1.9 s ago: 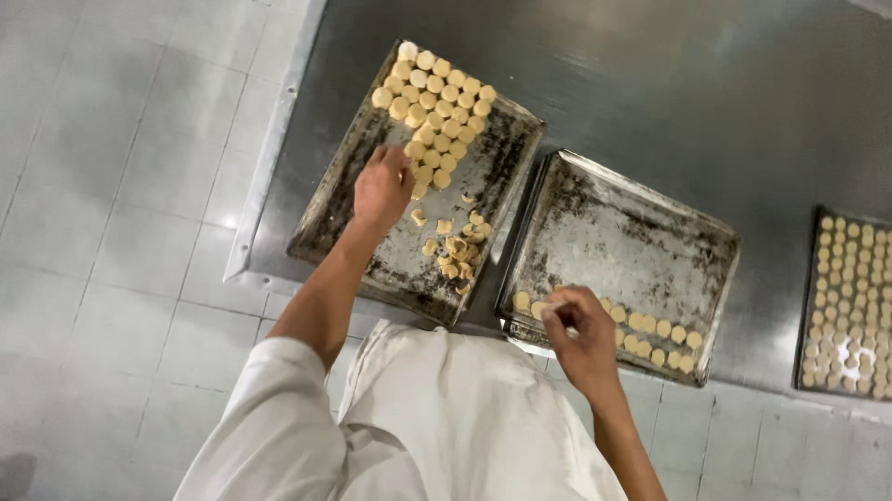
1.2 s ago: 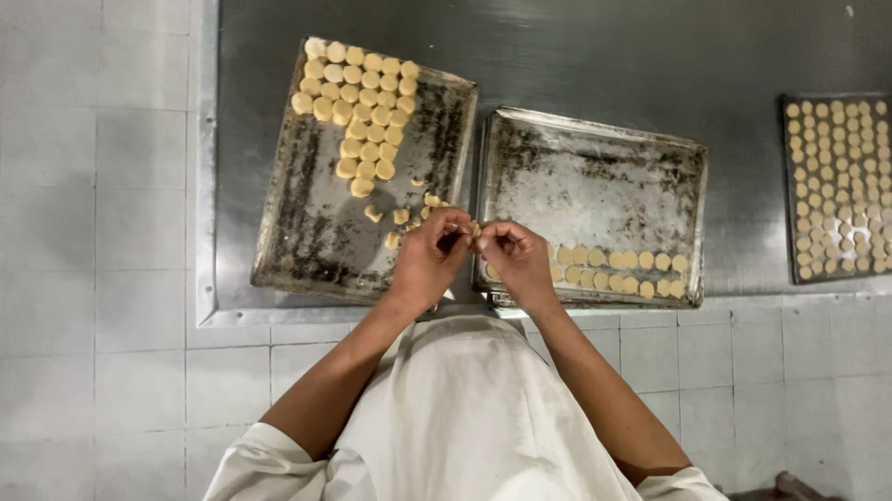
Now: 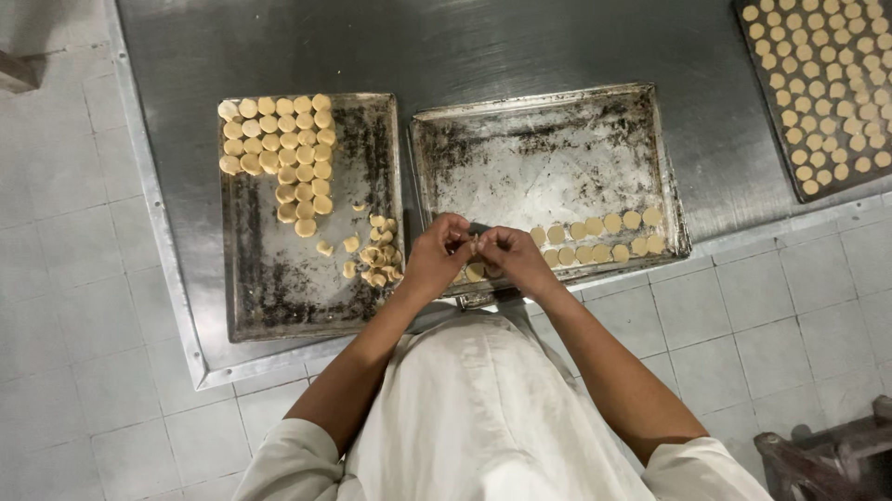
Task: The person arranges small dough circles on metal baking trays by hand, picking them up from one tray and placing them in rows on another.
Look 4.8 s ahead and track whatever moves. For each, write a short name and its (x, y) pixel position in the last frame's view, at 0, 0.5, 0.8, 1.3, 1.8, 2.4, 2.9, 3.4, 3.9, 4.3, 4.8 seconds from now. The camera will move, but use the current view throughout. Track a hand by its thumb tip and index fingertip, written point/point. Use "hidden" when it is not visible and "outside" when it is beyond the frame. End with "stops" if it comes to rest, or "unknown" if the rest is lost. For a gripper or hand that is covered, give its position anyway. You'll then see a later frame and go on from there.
stack of dough circles: hidden hidden hidden hidden hidden hidden (279, 222) (290, 196) (284, 226) (475, 220) (474, 227)
left hand: (469, 245)/(465, 229) (463, 254)/(456, 246) (450, 249)/(452, 246) (467, 241)/(463, 238) (467, 238)/(465, 237) (464, 237)/(457, 235) (309, 238)/(274, 227) (291, 215)/(281, 191) (298, 240)/(282, 213) (436, 241)/(434, 216) (446, 230)/(445, 227)
right hand: (481, 244)/(481, 250) (476, 247)/(476, 252) (491, 246)/(491, 243) (483, 237)/(484, 222) (475, 235)/(473, 241) (502, 247)/(503, 229) (499, 246)/(496, 228) (473, 256)/(469, 243) (466, 251)/(462, 240) (467, 229)/(462, 211) (470, 232)/(467, 214)

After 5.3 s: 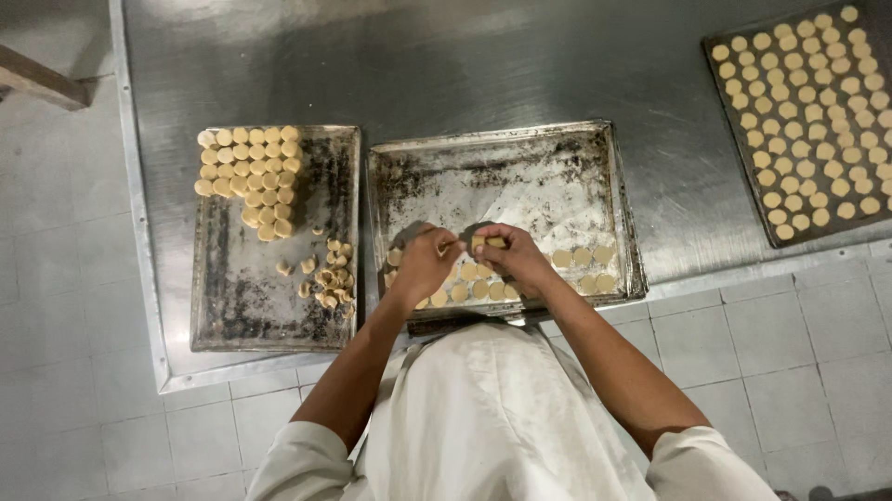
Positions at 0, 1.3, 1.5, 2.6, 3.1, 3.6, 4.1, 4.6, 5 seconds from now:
stack of dough circles: (489, 244) (503, 237) (501, 235) (514, 242) (522, 244) (538, 236) (532, 216) (525, 197) (523, 216)
left hand: (459, 249)/(456, 249) (449, 233)/(445, 237) (458, 239)/(459, 235) (504, 240)/(498, 245) (515, 241)/(509, 244) (533, 236)/(527, 238) (536, 242)/(531, 234) (519, 202)/(514, 201) (524, 213)/(518, 209)
right hand: (479, 250)/(477, 239) (504, 238)/(509, 241) (502, 240)/(508, 240) (519, 242)/(519, 245) (529, 242)/(526, 246) (545, 238)/(544, 239) (544, 228)/(541, 217) (540, 201)/(534, 205) (528, 221)/(530, 219)

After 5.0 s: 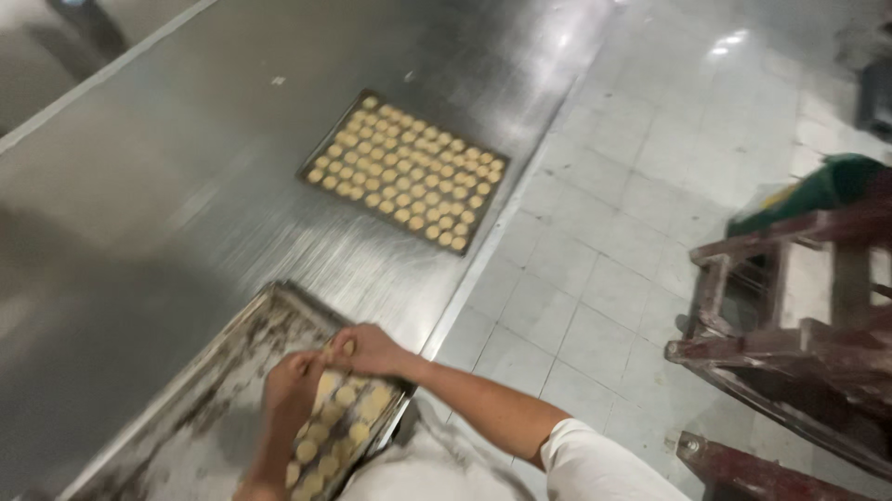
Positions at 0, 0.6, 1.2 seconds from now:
stack of dough circles: (326, 356) (367, 323) (348, 333)
left hand: (324, 355)/(319, 354) (324, 345)/(326, 348) (343, 339)/(344, 338)
right hand: (332, 358)/(336, 353) (371, 321)/(373, 323) (356, 334)/(359, 335)

